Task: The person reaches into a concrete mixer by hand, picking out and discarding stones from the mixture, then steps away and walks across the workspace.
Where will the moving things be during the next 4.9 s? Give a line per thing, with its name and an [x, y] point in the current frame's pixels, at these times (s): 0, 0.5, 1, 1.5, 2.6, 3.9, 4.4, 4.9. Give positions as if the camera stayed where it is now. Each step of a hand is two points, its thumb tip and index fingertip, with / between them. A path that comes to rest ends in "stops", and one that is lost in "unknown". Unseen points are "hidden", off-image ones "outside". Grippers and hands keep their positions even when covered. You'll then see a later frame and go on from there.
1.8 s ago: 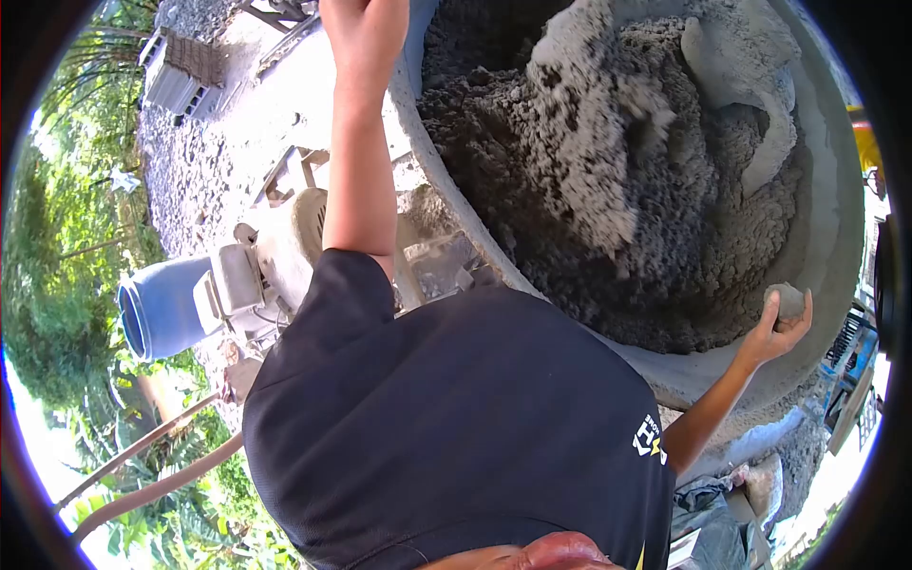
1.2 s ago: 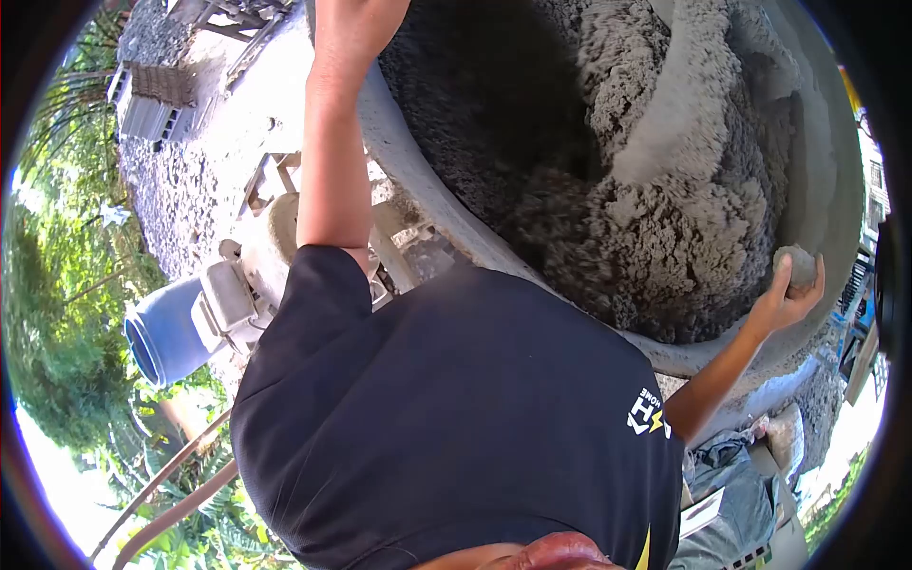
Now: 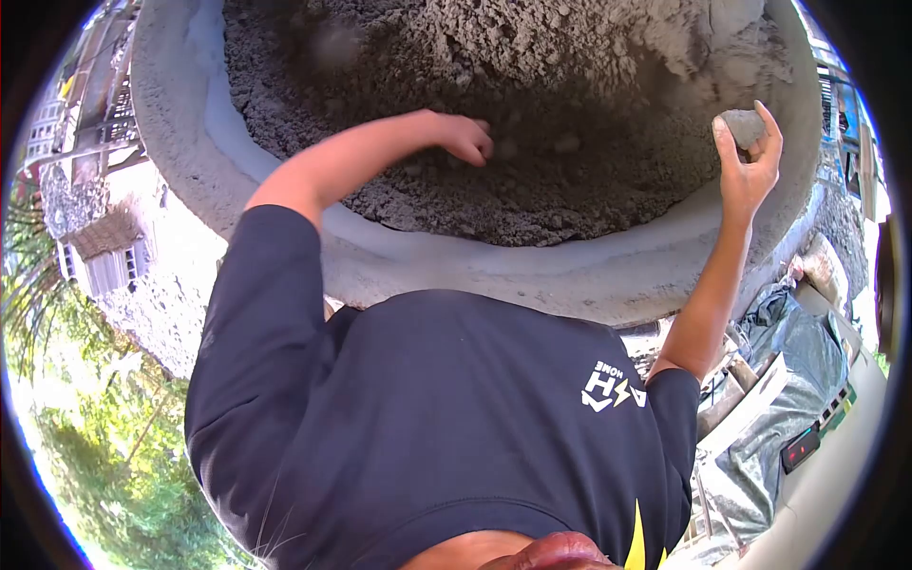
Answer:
large gray stone: [740, 128] [718, 120] [584, 204] hidden hidden hidden hidden hidden
dark cement-coated stone: [567, 144] [534, 191] [496, 246] [628, 146] hidden hidden hidden hidden
left hand: [478, 164]/[484, 157] [514, 185]/[505, 165] [542, 231]/[533, 245] [617, 250]/[624, 214] [478, 130]/[473, 118] [133, 80]/[122, 48] [174, 48]/[157, 20] [323, 44]/[314, 6]
right hand: [720, 117]/[756, 103] [699, 115]/[731, 93] [591, 212]/[594, 185] [597, 170]/[571, 159] unknown

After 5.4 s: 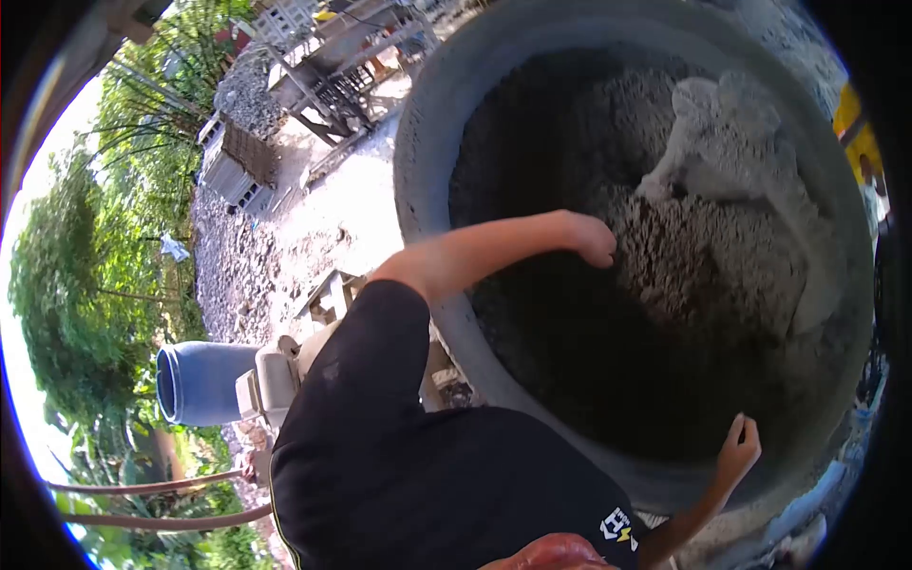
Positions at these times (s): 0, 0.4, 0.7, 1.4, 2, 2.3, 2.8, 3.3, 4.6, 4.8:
small gray stone: hidden hidden hidden hidden hidden [537, 330] [527, 398] [643, 410] hidden hidden
left hand: [604, 265]/[600, 256] [570, 347]/[568, 342] [571, 318]/[572, 317] [551, 356]/[554, 346] [536, 344]/[536, 341] [550, 347]/[545, 342] [558, 403]/[551, 400] [603, 449]/[633, 426] [493, 141]/[500, 139] [535, 178]/[549, 168]
right hand: [742, 417]/[741, 419] [731, 412]/[729, 419] [733, 416]/[733, 424] [709, 416]/[710, 422] [614, 407]/[614, 401] [570, 401]/[573, 392] [612, 417]/[616, 406] [636, 396]/[631, 369] [760, 291]/[750, 269] [756, 374]/[746, 358]

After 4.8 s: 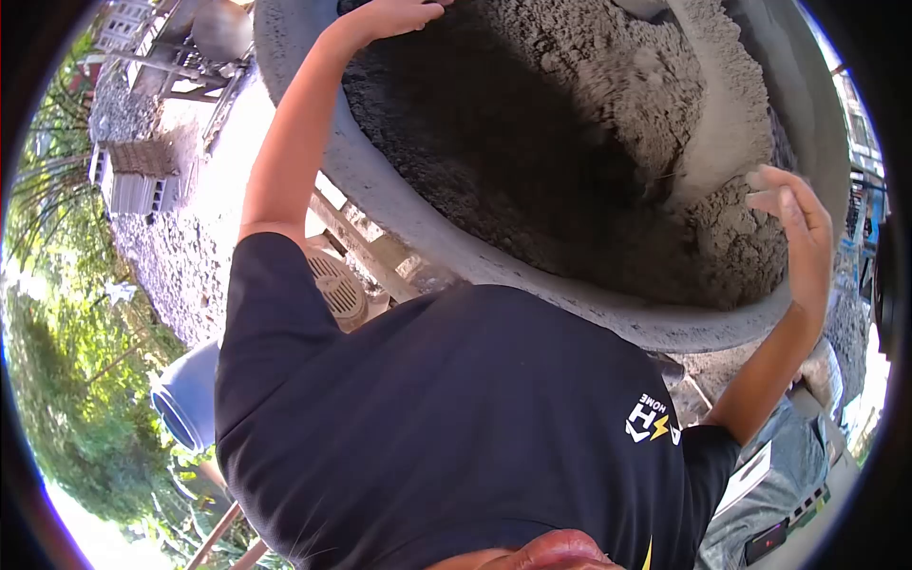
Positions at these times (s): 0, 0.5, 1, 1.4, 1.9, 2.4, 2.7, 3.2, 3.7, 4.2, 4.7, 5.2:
small cement-coated stones: hidden hidden [641, 229] [629, 246] [608, 273] [688, 244] [740, 224] hidden hidden hidden hidden hidden
left hand: [433, 10]/outside [502, 59]/[504, 51] [541, 205]/[541, 193] [518, 211]/[518, 203] [567, 256]/[546, 270] [679, 258]/[664, 235] [650, 215]/[660, 192] [522, 141]/[536, 132] [510, 123]/[520, 118] [545, 118]/[567, 116] outside outside
right hand: [783, 184]/[762, 167] [689, 184]/[684, 180] [645, 228]/[645, 220] [633, 258]/[628, 241] [598, 287]/[591, 270] [665, 204]/[644, 203] [755, 207]/[755, 214] unknown

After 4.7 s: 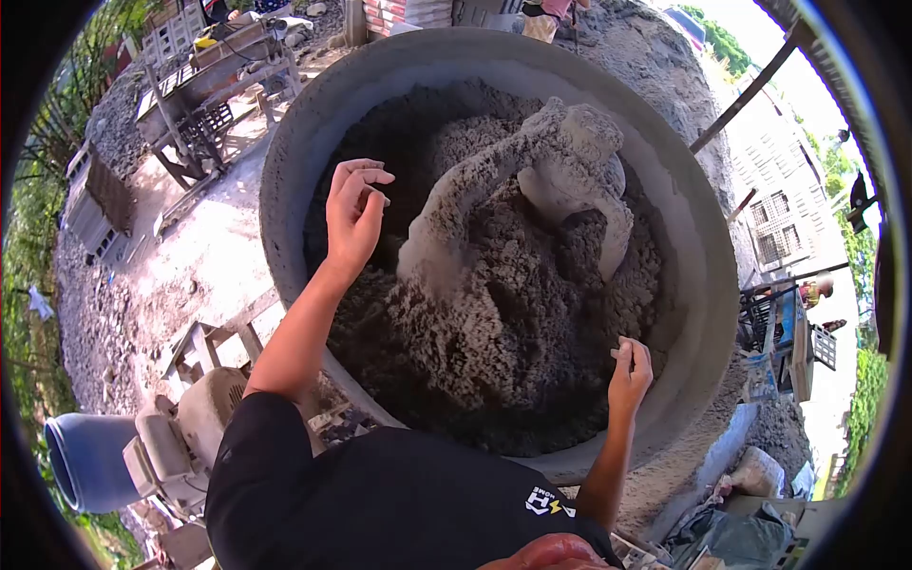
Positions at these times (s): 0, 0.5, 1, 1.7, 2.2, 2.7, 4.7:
rounded gray stone: hidden hidden hidden [429, 366] [432, 377] hidden [543, 154]
left hand: [376, 193]/[388, 182] [402, 208]/[413, 206] [394, 198]/[405, 199] [410, 294]/[403, 299] [369, 313]/[369, 310] [364, 349]/[362, 348] [449, 328]/[456, 325]
right hand: [629, 343]/[623, 340] [649, 349]/[641, 347] [644, 342]/[640, 343] [466, 393]/[469, 385] [442, 390]/[432, 374] [430, 398]/[431, 387] [591, 247]/[627, 191]

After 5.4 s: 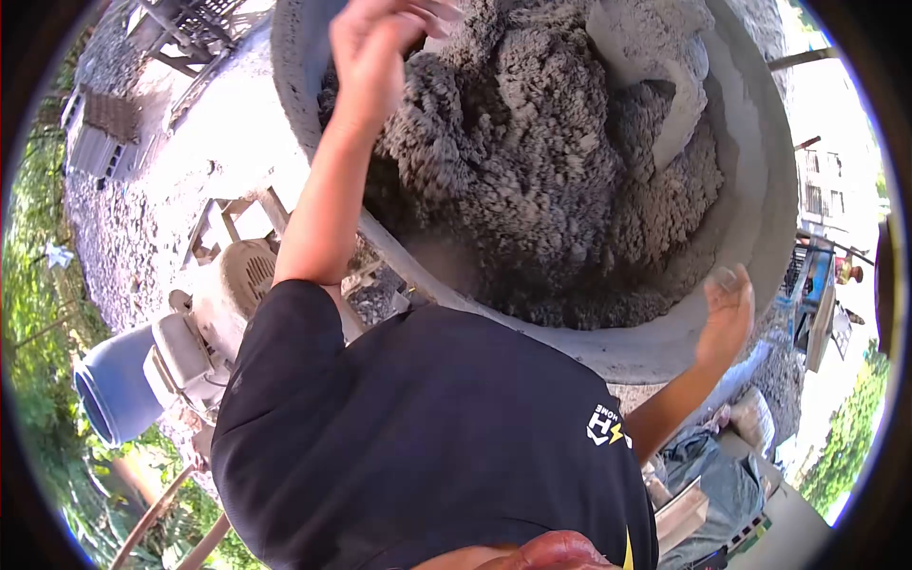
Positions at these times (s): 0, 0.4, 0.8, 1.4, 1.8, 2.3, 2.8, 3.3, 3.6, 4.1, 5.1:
left hand: [419, 15]/outside [421, 9]/outside [439, 17]/[459, 21] [483, 51]/[494, 57] [490, 61]/[497, 62] [493, 66]/[503, 66] [483, 43]/[489, 13] [490, 50]/[505, 26] [494, 50]/[509, 18] [491, 54]/[501, 29] outside
right hand: [747, 287]/[736, 265] [720, 288]/[721, 280] [722, 295]/[722, 287] [718, 292]/[711, 279] [718, 291]/[708, 278] stops

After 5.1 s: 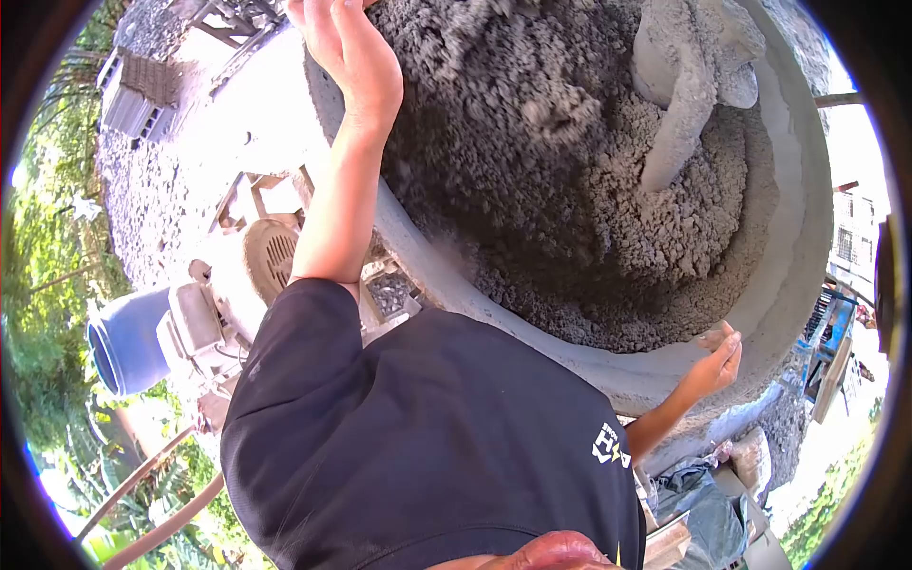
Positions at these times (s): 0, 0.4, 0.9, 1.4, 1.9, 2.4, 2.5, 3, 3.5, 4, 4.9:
right hand: [736, 337]/[724, 322] [723, 326]/[715, 320] [725, 330]/[735, 320] [735, 333]/[737, 320] [734, 330]/[732, 316] [733, 330]/[730, 317] [733, 329]/[730, 317] [732, 330]/[730, 318] [737, 334]/[747, 322] [735, 331]/[736, 316] [739, 335]/[739, 317]

